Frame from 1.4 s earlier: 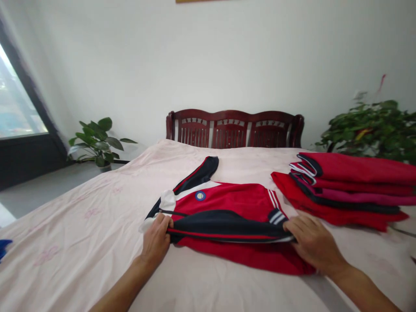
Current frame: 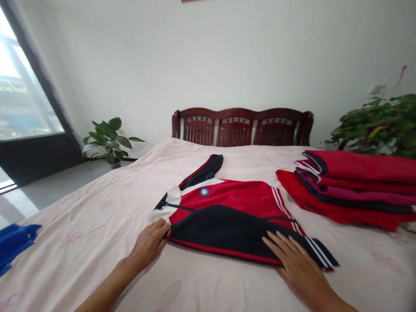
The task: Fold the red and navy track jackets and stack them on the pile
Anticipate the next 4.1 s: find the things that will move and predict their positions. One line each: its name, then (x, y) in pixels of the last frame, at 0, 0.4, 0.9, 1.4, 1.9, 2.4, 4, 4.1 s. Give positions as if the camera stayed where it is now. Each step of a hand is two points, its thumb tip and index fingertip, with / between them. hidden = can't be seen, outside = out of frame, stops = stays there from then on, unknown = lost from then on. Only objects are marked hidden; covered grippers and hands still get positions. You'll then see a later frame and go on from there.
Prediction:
left hand: (162, 238)/(167, 238) (195, 214)/(193, 211) (188, 221)/(193, 214) (211, 229)/(213, 214) (208, 224)/(213, 211) (202, 178)/(206, 179) (199, 188)/(197, 193) (201, 185)/(198, 193)
right hand: (279, 261)/(263, 239) (308, 268)/(276, 241) (302, 270)/(273, 244) (280, 246)/(272, 230) (282, 242)/(276, 229) (248, 182)/(248, 188) (258, 197)/(253, 199) (259, 197)/(253, 199)

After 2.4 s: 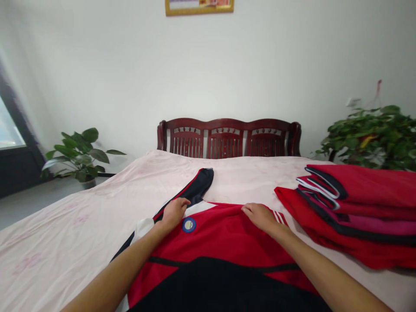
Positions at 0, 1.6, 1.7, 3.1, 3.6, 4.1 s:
left hand: (186, 205)/(191, 204) (180, 223)/(178, 229) (182, 217)/(179, 227) (163, 233)/(163, 235) (162, 220)/(165, 224) (171, 219)/(170, 219)
right hand: (245, 207)/(245, 215) (259, 228)/(253, 231) (259, 228)/(253, 230) (225, 195)/(226, 194) (260, 194)/(256, 189) (264, 204)/(263, 204)

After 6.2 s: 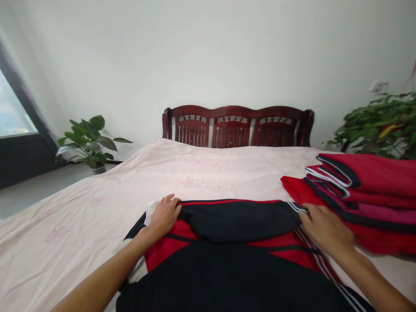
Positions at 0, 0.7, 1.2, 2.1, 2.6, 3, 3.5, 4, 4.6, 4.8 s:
red and navy track jacket: (228, 249) (230, 258) (232, 266) (235, 267) (233, 265) (231, 261) (230, 259) (228, 266) (229, 256) (230, 257)
left hand: (181, 206)/(182, 202) (168, 223)/(172, 219) (111, 301)/(122, 285) (128, 279)/(140, 261) (129, 276)/(142, 253) (122, 292)/(145, 269) (115, 307)/(140, 285) outside/(132, 295) (124, 302)/(142, 279) (147, 245)/(151, 245)
right hand: (294, 207)/(295, 202) (273, 235)/(267, 224) outside/(211, 292) (225, 296)/(218, 272) (251, 286)/(235, 258) (292, 301)/(264, 268) (246, 252)/(249, 241) (251, 243)/(247, 232) (281, 259)/(270, 247) (245, 250)/(238, 247)

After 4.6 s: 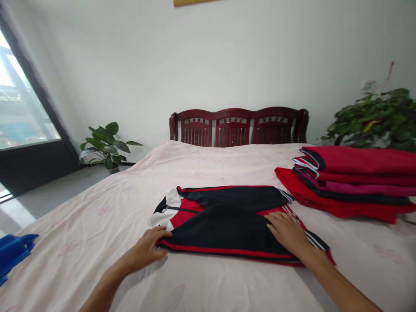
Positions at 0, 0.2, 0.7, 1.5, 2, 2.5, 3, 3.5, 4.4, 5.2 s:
left hand: (163, 245)/(172, 234) (173, 213)/(175, 214) (186, 195)/(190, 195) (200, 208)/(201, 201) (219, 229)/(218, 213) (215, 226)/(214, 211) (205, 218)/(200, 205) (188, 213)/(183, 203) (186, 211)/(182, 203) (181, 190)/(183, 190)
right hand: (269, 222)/(262, 216) (242, 214)/(238, 214) (207, 213)/(208, 211) (255, 230)/(255, 217) (276, 231)/(278, 220) (287, 228)/(288, 221) (289, 228)/(288, 221) stops

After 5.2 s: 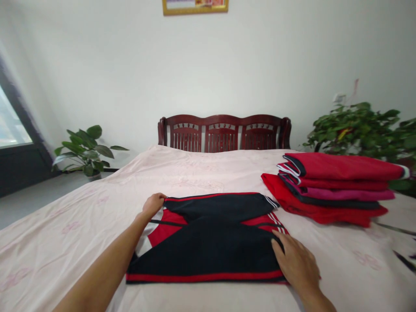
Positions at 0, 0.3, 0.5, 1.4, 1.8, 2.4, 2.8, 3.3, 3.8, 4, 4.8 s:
left hand: (163, 199)/(166, 200) (170, 198)/(168, 197) (166, 203)/(169, 202) (167, 197)/(163, 194) (209, 223)/(209, 217) (194, 226)/(200, 212) (193, 251)/(197, 233) stops
right hand: (276, 239)/(273, 231) (276, 239)/(273, 231) (275, 239)/(273, 232) (279, 229)/(273, 225) (272, 211)/(262, 202) (261, 221)/(259, 212) (262, 238)/(262, 227) (264, 236)/(264, 228) stops

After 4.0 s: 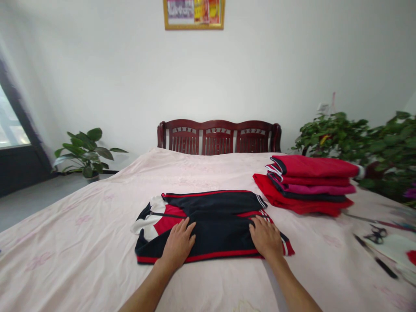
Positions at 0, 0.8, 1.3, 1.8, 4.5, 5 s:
right hand: (253, 225)/(252, 219) (253, 225)/(253, 219) (254, 225)/(253, 219) (253, 225)/(253, 218) (264, 206)/(264, 208) unknown

